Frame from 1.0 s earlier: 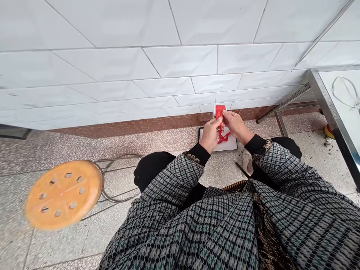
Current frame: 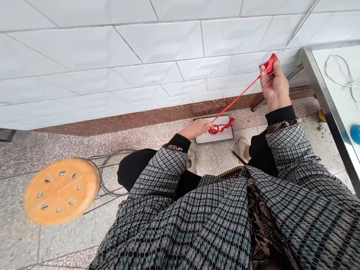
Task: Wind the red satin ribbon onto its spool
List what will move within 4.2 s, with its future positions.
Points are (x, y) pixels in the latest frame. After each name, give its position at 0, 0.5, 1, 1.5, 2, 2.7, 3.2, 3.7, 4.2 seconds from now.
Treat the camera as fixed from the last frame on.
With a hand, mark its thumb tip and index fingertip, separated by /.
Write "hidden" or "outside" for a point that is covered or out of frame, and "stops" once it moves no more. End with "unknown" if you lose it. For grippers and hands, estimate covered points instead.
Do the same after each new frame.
spool of red satin ribbon: (271, 65) (300, 71) outside (226, 80) (207, 90) (206, 105) (205, 99) (212, 86) (211, 85)
right hand: (273, 61)/(265, 62) (305, 67)/(300, 68) outside (228, 84)/(221, 88) (206, 87)/(208, 94) (205, 96)/(207, 103) (211, 96)/(207, 101) (209, 85)/(209, 88) (209, 89)/(206, 90)

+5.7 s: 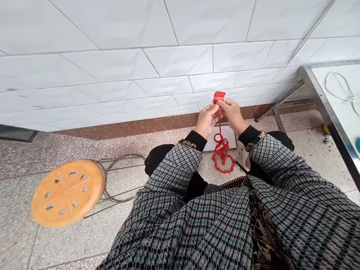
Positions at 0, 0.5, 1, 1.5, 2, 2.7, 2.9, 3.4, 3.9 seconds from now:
spool of red satin ribbon: (218, 97) (221, 98) (221, 101) (221, 103) (227, 103) (226, 100) (226, 100) (226, 104) (223, 108)
left hand: (221, 103)/(216, 107) (222, 108)/(219, 106) (223, 106)/(218, 111) (224, 110)/(219, 113) (228, 113)/(227, 118) (230, 112)/(228, 113) (226, 109)/(224, 113) (228, 113)/(227, 114) (228, 115)/(220, 104)
right hand: (216, 100)/(217, 103) (220, 101)/(220, 105) (220, 101)/(222, 105) (220, 99)/(223, 106) (225, 100)/(226, 104) (223, 98)/(226, 106) (223, 98)/(226, 105) (225, 99)/(229, 106) (227, 104)/(227, 104)

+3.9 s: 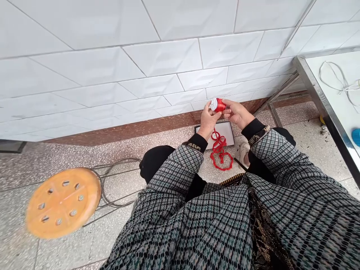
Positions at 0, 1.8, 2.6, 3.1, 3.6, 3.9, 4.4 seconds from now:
spool of red satin ribbon: (217, 105) (224, 106) (227, 104) (230, 104) (230, 100) (229, 98) (232, 99)
left hand: (223, 112)/(214, 101) (228, 114)/(223, 110) (229, 113)/(226, 112) (231, 117)/(223, 123) (228, 112)/(228, 110) (230, 110)/(228, 111) unknown
right hand: (221, 101)/(221, 101) (222, 109)/(222, 109) (224, 108)/(224, 108) (227, 106)/(228, 107) (227, 105)/(230, 108) (226, 103)/(227, 106) (232, 104)/(234, 106)

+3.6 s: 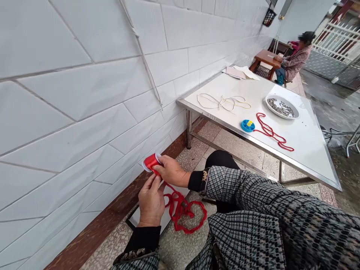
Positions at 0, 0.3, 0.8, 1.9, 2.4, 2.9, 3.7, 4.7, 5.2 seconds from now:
spool of red satin ribbon: (152, 162) (149, 162) (154, 160) (155, 144) (155, 145) (157, 147) (148, 166) (144, 174) (143, 174)
right hand: (152, 168)/(159, 169) (150, 169)/(154, 169) (157, 163)/(160, 165) (159, 148)/(154, 150) (157, 149)/(155, 151) (157, 152)/(157, 152) (141, 169)/(151, 166) (143, 177)/(148, 174) (142, 175)/(149, 168)

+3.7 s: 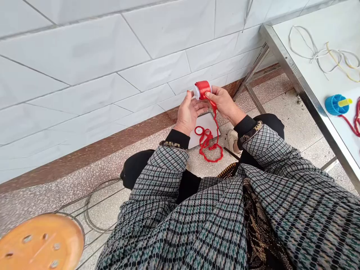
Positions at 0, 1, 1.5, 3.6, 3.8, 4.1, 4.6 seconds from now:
spool of red satin ribbon: (202, 90) (197, 95) (195, 95) (210, 107) (209, 107) stops
left hand: (190, 88)/(203, 94) (189, 90)/(199, 89) (191, 93)/(197, 86) (214, 112)/(214, 98) (215, 111)/(213, 98) (215, 114)/(212, 97) (213, 116)/(211, 94)

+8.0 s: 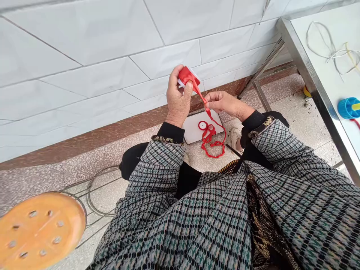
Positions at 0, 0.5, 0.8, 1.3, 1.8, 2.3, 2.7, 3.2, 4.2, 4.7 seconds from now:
spool of red satin ribbon: (188, 79) (185, 91) (192, 100) (203, 81) (204, 82) (207, 84) (211, 86) (210, 88) (207, 102) (209, 104)
left hand: (189, 84)/(182, 63) (189, 98)/(183, 77) (196, 105)/(194, 88) (201, 91)/(204, 95) (207, 96)/(202, 97) (213, 100)/(206, 109) (213, 109)/(199, 116) (214, 111)/(212, 114) (198, 103)/(199, 110) (200, 103)/(202, 102)
right hand: (202, 108)/(206, 107) (208, 87)/(206, 91) (183, 91)/(196, 101) (197, 71)/(209, 86) (198, 72)/(214, 84) (204, 74)/(214, 84) (210, 77)/(215, 82) (210, 81)/(216, 83) (205, 93)/(206, 99) (204, 97)/(206, 104)

